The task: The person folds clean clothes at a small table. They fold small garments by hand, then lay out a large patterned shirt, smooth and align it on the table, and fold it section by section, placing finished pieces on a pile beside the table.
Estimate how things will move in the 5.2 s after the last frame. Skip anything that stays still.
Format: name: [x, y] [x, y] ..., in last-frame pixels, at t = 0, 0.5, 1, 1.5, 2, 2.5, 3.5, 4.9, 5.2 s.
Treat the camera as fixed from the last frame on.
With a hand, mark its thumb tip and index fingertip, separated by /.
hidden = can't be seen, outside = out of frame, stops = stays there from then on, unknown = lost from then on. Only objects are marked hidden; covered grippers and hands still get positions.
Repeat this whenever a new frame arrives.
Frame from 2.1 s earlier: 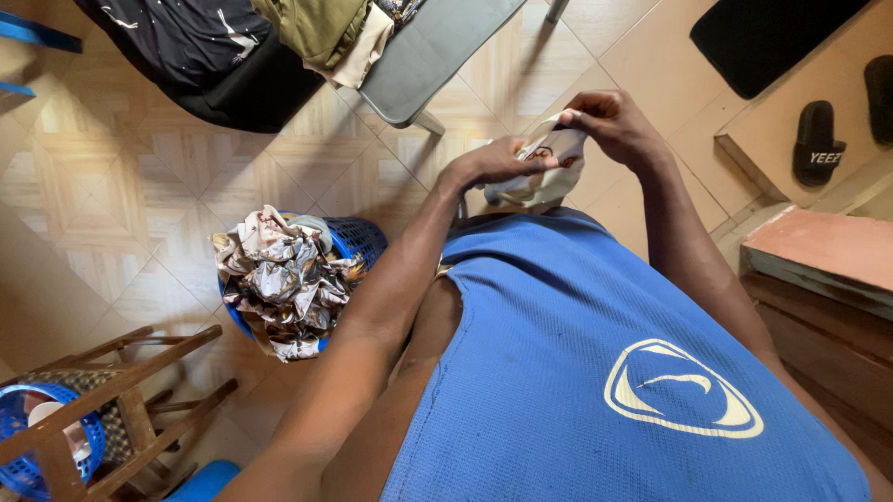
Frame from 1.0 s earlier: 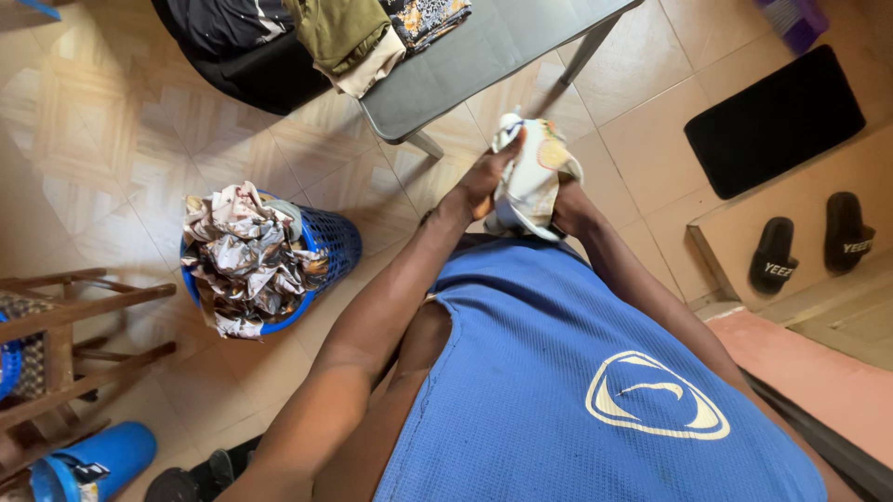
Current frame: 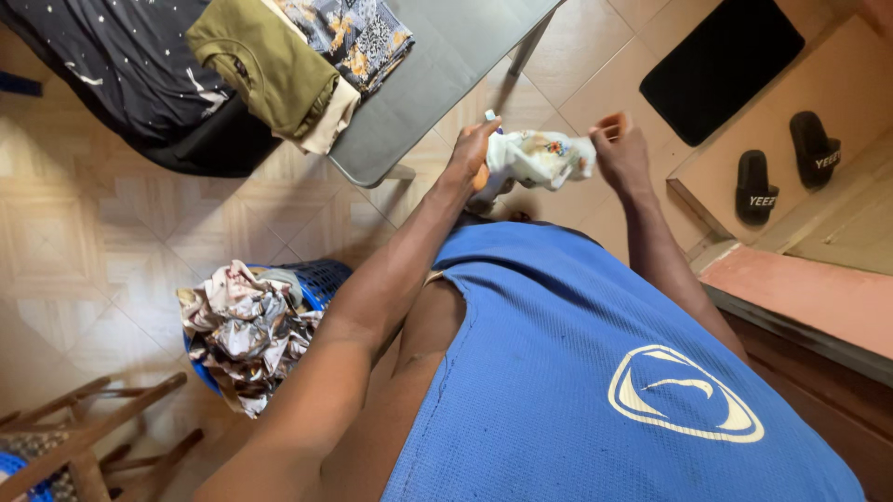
cream patterned shirt with navy trim: [536, 159] [488, 94] [487, 136] [523, 136] [549, 129] [566, 124] [567, 144] [582, 129] [598, 111]
left hand: [498, 117]/[506, 126] [488, 98]/[500, 53] [479, 87]/[471, 98] [538, 91]/[528, 107] [555, 83]/[555, 104] [557, 155]/[527, 115] [551, 93]/[545, 116] [502, 205]/[510, 209] [496, 188]/[500, 197]
right hand: [593, 127]/[601, 125] [499, 116]/[493, 111] [509, 117]/[520, 106] [550, 109]/[551, 99] [559, 104]/[555, 103] [565, 98]/[571, 108] [602, 153]/[598, 131] [648, 55]/[630, 42] [730, 8]/[695, 13]

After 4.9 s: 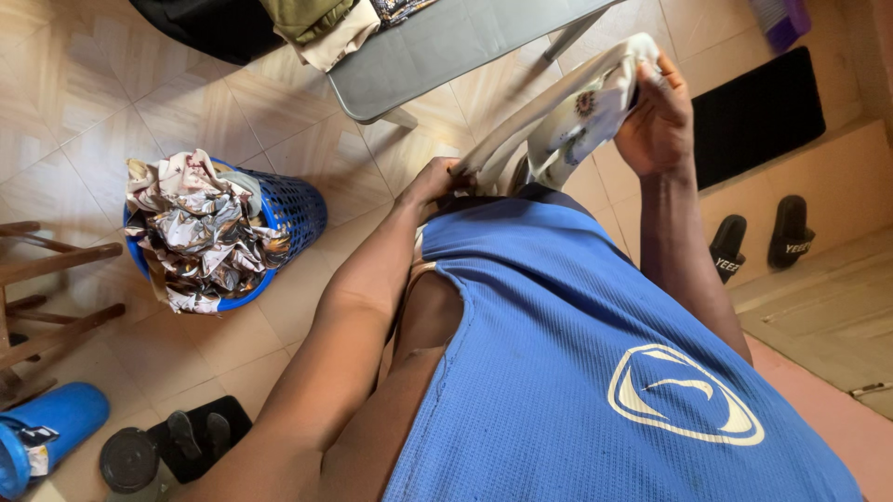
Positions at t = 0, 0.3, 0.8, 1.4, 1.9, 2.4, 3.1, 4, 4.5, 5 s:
cream patterned shirt with navy trim: [565, 123] [587, 110] [604, 105] [528, 127] [494, 114] [513, 124] [523, 137] [517, 128] [533, 142] [520, 158]
left hand: [468, 172]/[475, 178] [468, 153]/[469, 163] [472, 153]/[459, 167] [510, 108]/[505, 100] [523, 121]/[515, 131] [512, 106]/[510, 109] [498, 132]/[494, 113] [497, 107]/[493, 97] [519, 129]/[523, 121] [525, 131]/[526, 125]
right hand: [649, 69]/[637, 48] [740, 51]/[708, 43] [737, 60]/[726, 40] [574, 109]/[560, 91] [518, 105]/[519, 103] [531, 108]/[533, 113] [555, 114]/[548, 116] [544, 119]/[539, 122] [561, 107]/[557, 114] [535, 121]/[534, 125]

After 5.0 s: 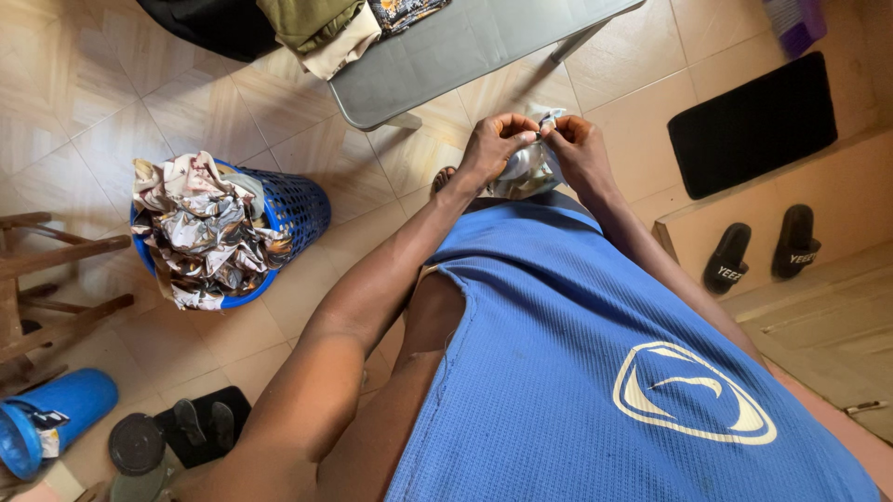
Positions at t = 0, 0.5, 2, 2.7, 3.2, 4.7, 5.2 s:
cream patterned shirt with navy trim: [527, 165] [526, 152] [523, 139] [524, 133] [523, 134] [526, 128] [567, 92]
left hand: [534, 137]/[535, 131] [525, 132]/[526, 125] [524, 124]/[531, 147] [520, 127]/[532, 131] [524, 126]/[531, 137] [524, 116]/[535, 128] [573, 66]/[565, 78]
right hand: [545, 128]/[543, 132] [543, 126]/[536, 129] [535, 135]/[541, 128] [531, 133]/[540, 124] [529, 129]/[535, 129] [531, 126]/[540, 111] [577, 78]/[592, 74]

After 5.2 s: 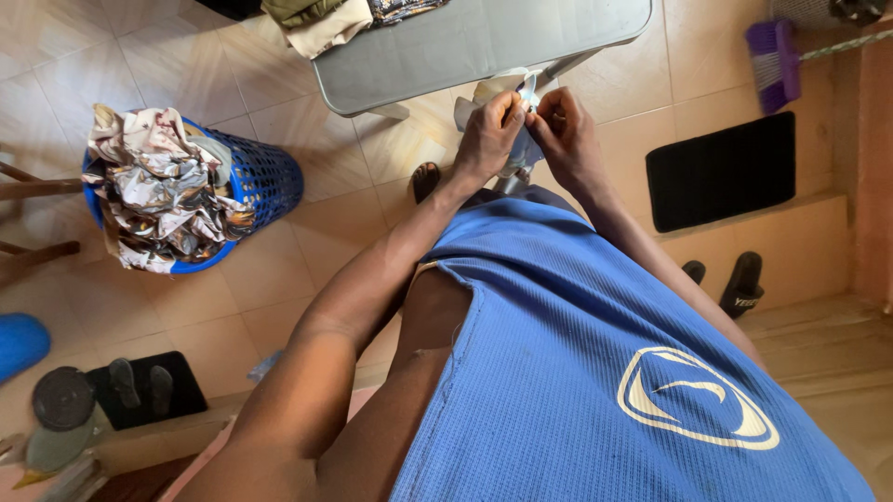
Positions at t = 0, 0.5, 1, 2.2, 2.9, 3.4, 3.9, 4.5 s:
cream patterned shirt with navy trim: [516, 128] [531, 102] outside outside outside outside outside outside
left hand: [525, 105]/[518, 113] [527, 51]/[539, 66] outside outside outside outside outside outside
right hand: [527, 117]/[542, 115] [540, 59]/[554, 49] outside outside outside outside outside outside

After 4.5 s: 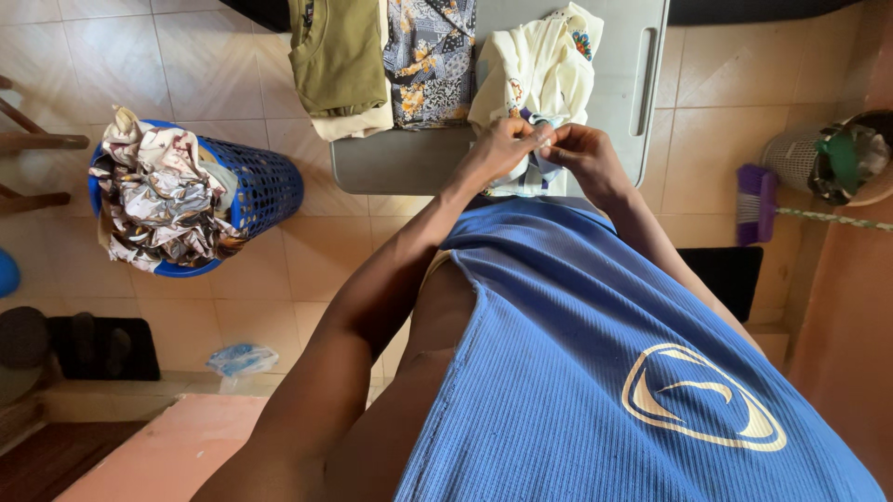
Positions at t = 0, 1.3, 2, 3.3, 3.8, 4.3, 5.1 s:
left hand: [546, 134]/[531, 147] [548, 127]/[543, 128] [543, 141]/[551, 131] [549, 135]/[552, 137] [541, 136]/[545, 133] [542, 139]/[546, 143] [530, 128]/[537, 132]
right hand: [546, 150]/[546, 146] [579, 135]/[572, 137] [602, 138]/[594, 135] [562, 130]/[557, 132] [555, 135]/[551, 136] [548, 146]/[555, 141] [548, 155]/[552, 147]

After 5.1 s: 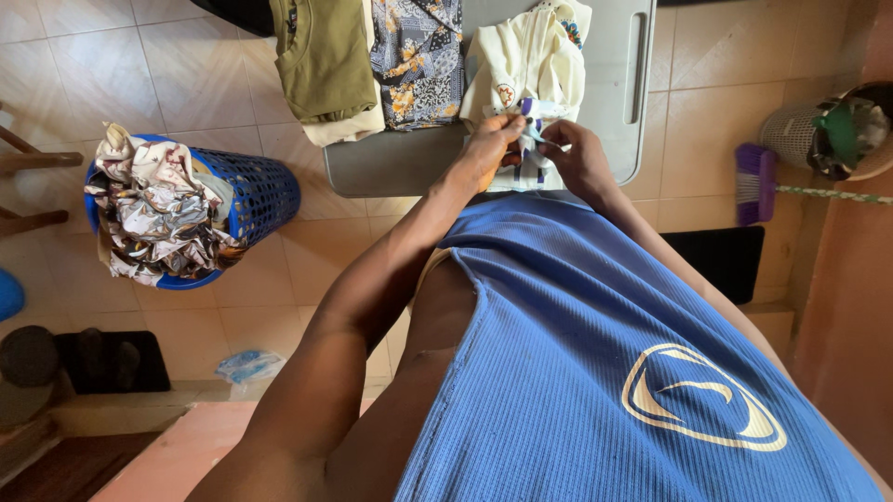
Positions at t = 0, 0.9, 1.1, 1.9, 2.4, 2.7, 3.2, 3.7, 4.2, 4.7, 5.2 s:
cream patterned shirt with navy trim: [527, 86] [535, 94] [537, 93] [551, 114] [560, 122] [544, 137] [515, 134] [502, 158] [495, 155] [507, 124] [519, 102]
left hand: [521, 121]/[529, 125] [524, 150]/[524, 125] [536, 135]/[531, 102] [503, 102]/[502, 107] [519, 136]/[520, 122] [494, 142]/[499, 143] [499, 191]/[497, 181] [493, 209]/[491, 205] [498, 209]/[494, 206] [517, 186]/[521, 187] [512, 165]/[521, 165]
right hand: [540, 148]/[544, 140] [610, 97]/[596, 85] [604, 111]/[594, 88] [592, 172]/[590, 170] [583, 200]/[577, 193] [579, 197]/[568, 199] [527, 186]/[520, 180] [525, 210]/[537, 207] [503, 216]/[505, 214] [522, 193]/[526, 190] [523, 175]/[522, 175]

